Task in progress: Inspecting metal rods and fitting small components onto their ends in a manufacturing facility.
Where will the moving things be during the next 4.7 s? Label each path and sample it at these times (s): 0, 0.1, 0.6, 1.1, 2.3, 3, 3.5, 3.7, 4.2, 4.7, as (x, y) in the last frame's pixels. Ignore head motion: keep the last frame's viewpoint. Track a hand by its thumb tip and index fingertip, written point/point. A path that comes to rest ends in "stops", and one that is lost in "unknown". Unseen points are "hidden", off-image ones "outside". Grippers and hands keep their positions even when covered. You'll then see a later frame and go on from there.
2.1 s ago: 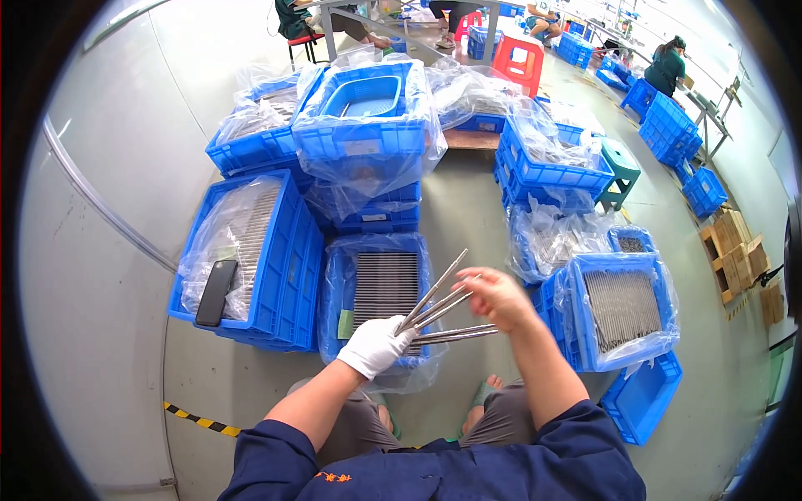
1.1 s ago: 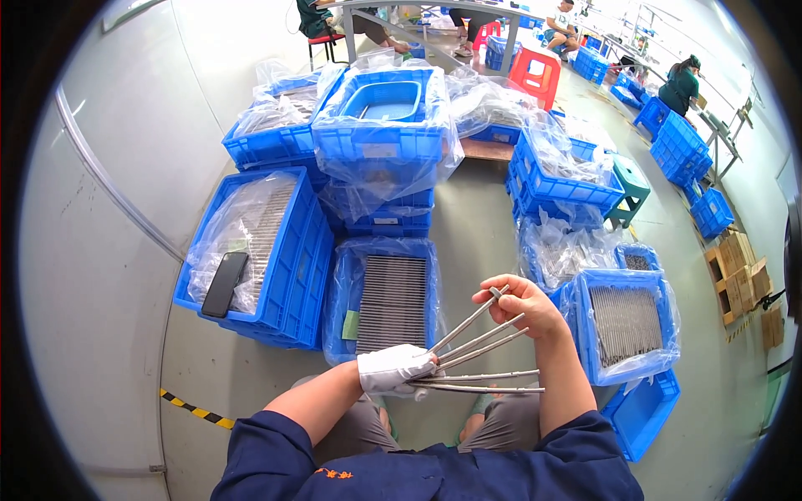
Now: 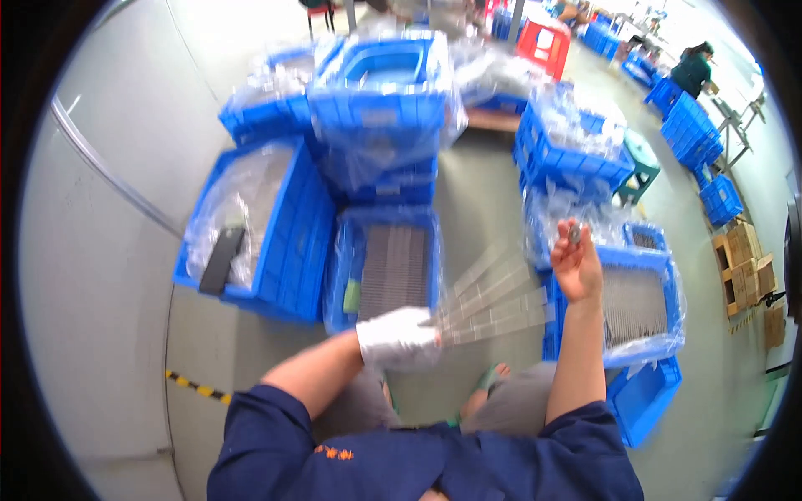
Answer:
bunch of steel rods: (476, 309) (437, 251) (377, 263) (398, 265) hidden hidden hidden hidden hidden hidden
small metal ring gauge: (574, 233) (574, 234) (581, 266) (575, 274) (565, 278) (536, 314) (616, 338) stops
left hand: (443, 336)/(445, 330) (426, 298)/(428, 281) (352, 262)/(353, 263) (390, 273)/(396, 260) (378, 254)/(371, 249) (554, 256)/(570, 239) (582, 283)/(603, 292) (592, 280)/(590, 283) (590, 277)/(604, 284) (589, 281)/(590, 281)
right hand: (586, 229)/(572, 221) (589, 229)/(575, 222) (591, 260)/(576, 252) (581, 264)/(571, 263) (570, 271)/(561, 267) (531, 320)/(531, 303) (613, 342)/(613, 328) stops

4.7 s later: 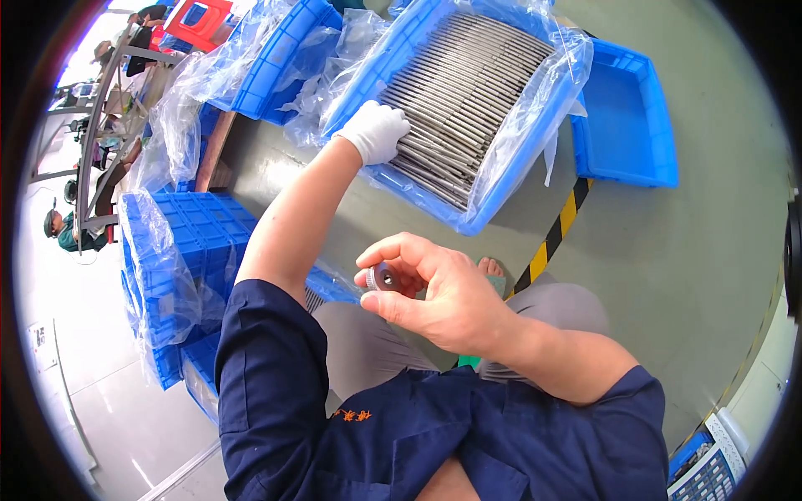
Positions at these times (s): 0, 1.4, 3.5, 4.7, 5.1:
bunch of steel rods: (429, 153) (242, 401) (244, 375) (258, 383) (261, 373)
small metal ring gauge: (382, 278) hidden (227, 328) (231, 350) (220, 312)
left hand: (390, 137)/(395, 133) (275, 417)/(299, 404) (278, 395)/(283, 383) (276, 409)/(290, 398) (285, 402)/(293, 394)
right hand: (372, 301)/(366, 269) (243, 402)/(249, 397) (228, 331)/(216, 321) (239, 363)/(233, 347) (221, 318)/(218, 310)

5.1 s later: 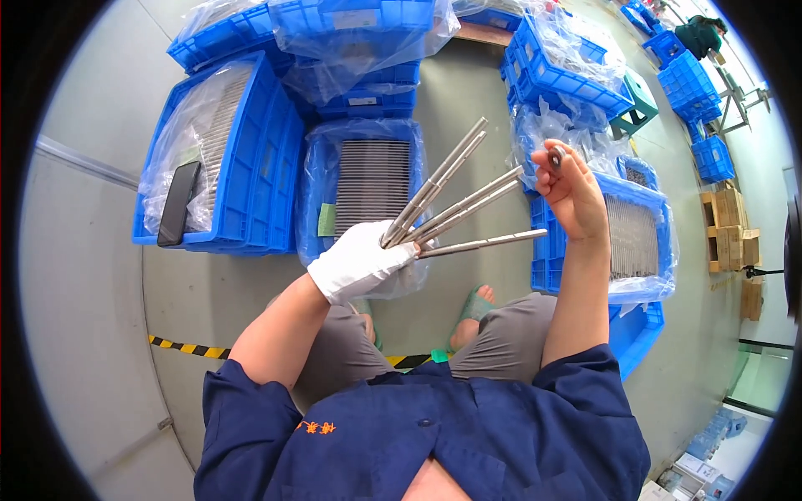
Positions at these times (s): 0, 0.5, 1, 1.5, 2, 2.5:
bunch of steel rods: (447, 207) (443, 202) (435, 195) (429, 195) (463, 242) (459, 247)
small metal ring gauge: (555, 159) (513, 168) (454, 191) (474, 176) (518, 168) (531, 168)
left hand: (417, 254)/(419, 254) (413, 241)/(414, 238) (417, 234)/(416, 230) (411, 228)/(406, 235) (432, 259)/(423, 285) (423, 265)/(409, 291)
right hand: (554, 163)/(538, 148) (522, 166)/(503, 156) (458, 199)/(448, 181) (490, 172)/(478, 158) (525, 174)/(503, 153) (536, 175)/(518, 156)

